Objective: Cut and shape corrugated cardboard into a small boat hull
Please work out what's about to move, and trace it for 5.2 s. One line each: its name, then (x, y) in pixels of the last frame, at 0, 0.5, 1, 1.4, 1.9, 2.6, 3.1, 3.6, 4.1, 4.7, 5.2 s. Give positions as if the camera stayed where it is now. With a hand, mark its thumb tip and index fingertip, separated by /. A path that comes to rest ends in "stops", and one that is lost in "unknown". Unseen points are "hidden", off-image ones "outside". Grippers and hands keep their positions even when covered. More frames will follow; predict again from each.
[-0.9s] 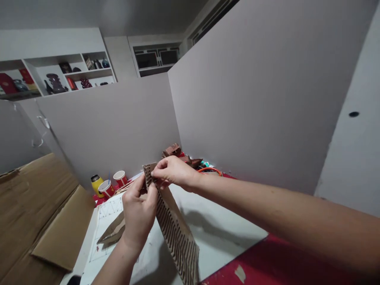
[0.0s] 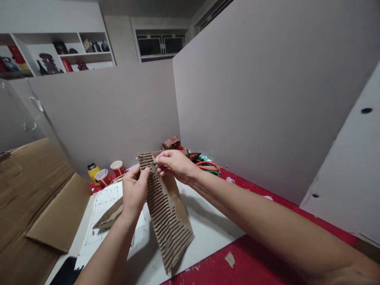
corrugated cardboard sheet: (166, 206) (161, 200) (164, 199) (166, 198) (168, 189) (170, 188) (164, 199) (173, 209) (176, 217) (172, 210) (181, 219)
small peeled paper scraps: hidden (169, 163) (176, 170) hidden hidden hidden (183, 170) (173, 183) (166, 187) (175, 177) hidden
left hand: (151, 167)/(154, 165) (145, 167)/(146, 169) (147, 167)/(149, 171) (147, 167)/(150, 171) (153, 170)/(157, 171) (156, 172)/(159, 173) (142, 164)/(143, 168) (155, 168)/(158, 175) (156, 171)/(158, 182) (153, 168)/(158, 176) (163, 175)/(166, 169)
right hand: (155, 162)/(157, 162) (170, 161)/(173, 160) (173, 171)/(172, 163) (166, 166)/(174, 172) (153, 165)/(166, 174) (160, 169)/(170, 169) (176, 166)/(184, 171) (168, 179)/(166, 174) (159, 180)/(164, 181) (169, 168)/(172, 171) (164, 172)/(167, 174)

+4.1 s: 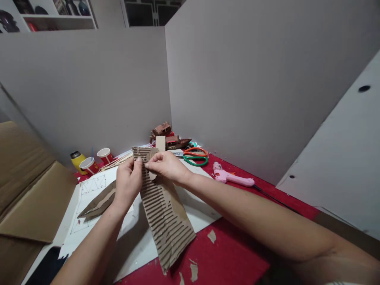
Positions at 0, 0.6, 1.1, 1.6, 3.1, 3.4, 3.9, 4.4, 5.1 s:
corrugated cardboard sheet: (162, 203) (159, 197) (167, 205) (162, 208) (146, 188) (144, 181) (145, 179) (125, 172) (145, 182)
small peeled paper scraps: (153, 174) (163, 163) hidden hidden (198, 130) (191, 146) hidden hidden hidden
torn paper strips: (193, 272) (193, 272) (193, 272) (193, 272) (193, 272) (193, 272) outside hidden hidden
left hand: (143, 158)/(144, 170) (139, 155)/(144, 163) (149, 162)/(153, 155) (149, 163)/(152, 158) (131, 163)/(128, 164) (130, 164)/(128, 162) (132, 163)/(130, 161) (107, 156)/(105, 153) (128, 156)/(126, 157)
right hand: (146, 168)/(151, 169) (156, 154)/(160, 157) (152, 159)/(154, 161) (155, 161)/(158, 162) (201, 129)/(211, 136) (187, 145)/(193, 150) outside/(189, 282) unknown

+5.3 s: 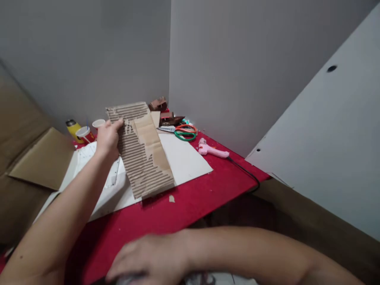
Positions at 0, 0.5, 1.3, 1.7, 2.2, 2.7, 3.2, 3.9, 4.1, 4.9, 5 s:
corrugated cardboard sheet: (141, 150) (153, 159) (160, 159) (161, 159) (157, 155) (156, 157) (143, 143) (130, 140) (132, 143) (138, 136) (138, 137)
large peeled paper pieces: hidden hidden hidden hidden hidden hidden hidden (132, 120) (136, 122) (147, 122) (148, 121)
left hand: (126, 122)/(123, 123) (142, 124)/(143, 127) (155, 142)/(155, 143) (155, 143)/(155, 148) (150, 141)/(150, 141) (150, 139)/(150, 140) (140, 134)/(142, 136) (125, 121)/(128, 122) (125, 120)/(127, 122) (140, 131)/(145, 134) (139, 130)/(144, 133)
right hand: outside/(114, 279) (160, 127)/(156, 130) (150, 139)/(149, 139) (153, 138)/(153, 142) (159, 138)/(161, 141) (155, 138)/(153, 138) (138, 128)/(140, 128) (132, 121)/(136, 123) (137, 123)/(141, 125) (143, 123)/(148, 134) (144, 123)/(148, 134)

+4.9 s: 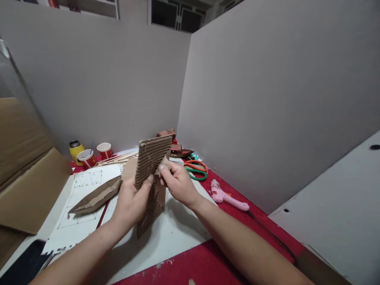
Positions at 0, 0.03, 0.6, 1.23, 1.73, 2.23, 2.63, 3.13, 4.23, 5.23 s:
corrugated cardboard sheet: (151, 180) (151, 182) (147, 185) (142, 177) (152, 181) (159, 178) (163, 177) (157, 174) (150, 183) (160, 179)
large peeled paper pieces: (163, 165) (164, 164) (181, 158) (192, 188) (176, 207) (171, 210) (172, 215) (169, 206) (181, 194) (174, 206)
left hand: (154, 176)/(158, 178) (153, 175)/(157, 176) (135, 162)/(135, 159) (140, 163)/(139, 161) (153, 173)/(152, 176) (159, 185)/(157, 193) (159, 192)/(157, 204) (160, 184)/(158, 190) (149, 177)/(146, 172) (162, 193)/(166, 188)
right hand: (158, 166)/(162, 179) (159, 166)/(163, 179) (197, 151)/(203, 164) (182, 174)/(181, 171) (160, 180)/(161, 196) (162, 187)/(170, 199) (162, 190)/(163, 201) (165, 185)/(174, 197) (175, 180)/(177, 178) (163, 185)/(162, 181)

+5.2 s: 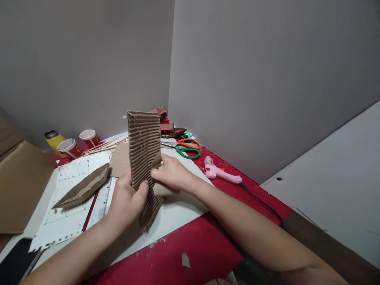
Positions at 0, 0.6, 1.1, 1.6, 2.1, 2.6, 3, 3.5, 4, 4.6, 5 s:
corrugated cardboard sheet: (145, 165) (132, 154) (150, 152) (122, 157) (132, 158) (145, 165) (145, 162) (143, 164) (132, 156) (148, 153) (153, 148)
large peeled paper pieces: (163, 189) (162, 187) (172, 182) (186, 176) (172, 170) (162, 182) (165, 182) (165, 177) (167, 185) (162, 188) (159, 182)
left hand: (147, 180)/(151, 173) (141, 172)/(143, 177) (144, 180)/(148, 186) (128, 161)/(124, 159) (135, 164)/(133, 160) (149, 173)/(150, 169) (149, 173)/(149, 171) (147, 170)/(146, 166) (138, 161)/(137, 156) (151, 181)/(150, 189) (149, 184)/(151, 190)
right hand: (151, 170)/(149, 166) (155, 168)/(151, 155) (153, 172)/(155, 177) (176, 164)/(176, 175) (168, 154)/(164, 151) (152, 164)/(161, 170) (156, 162)/(161, 169) (162, 159)/(165, 165) (150, 167)/(147, 169) (154, 167)/(153, 166) (153, 164)/(156, 164)

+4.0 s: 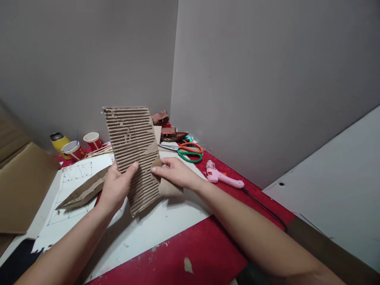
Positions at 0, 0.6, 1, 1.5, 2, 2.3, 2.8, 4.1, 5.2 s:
corrugated cardboard sheet: (136, 158) (151, 156) (157, 151) (139, 151) (134, 153) (125, 160) (132, 157) (152, 165) (154, 164)
large peeled paper pieces: (170, 188) (165, 191) (163, 184) (162, 185) (162, 185) (212, 172) (175, 173) (135, 266) (135, 266)
rounded paper scrap: hidden hidden hidden hidden hidden (195, 147) (147, 247) stops
left hand: (143, 163)/(141, 159) (154, 183)/(153, 191) (153, 186)/(154, 192) (148, 172)/(149, 175) (145, 168)/(139, 162) (130, 162)/(125, 157) (138, 165)/(133, 156) (156, 177)/(158, 177) (156, 176)/(157, 181)
right hand: (153, 170)/(151, 172) (157, 170)/(156, 168) (156, 167)/(159, 167) (157, 164)/(162, 171) (159, 167)/(164, 173) (192, 145)/(195, 154) (165, 156)/(168, 154) (160, 162)/(159, 156) (163, 164)/(167, 170)

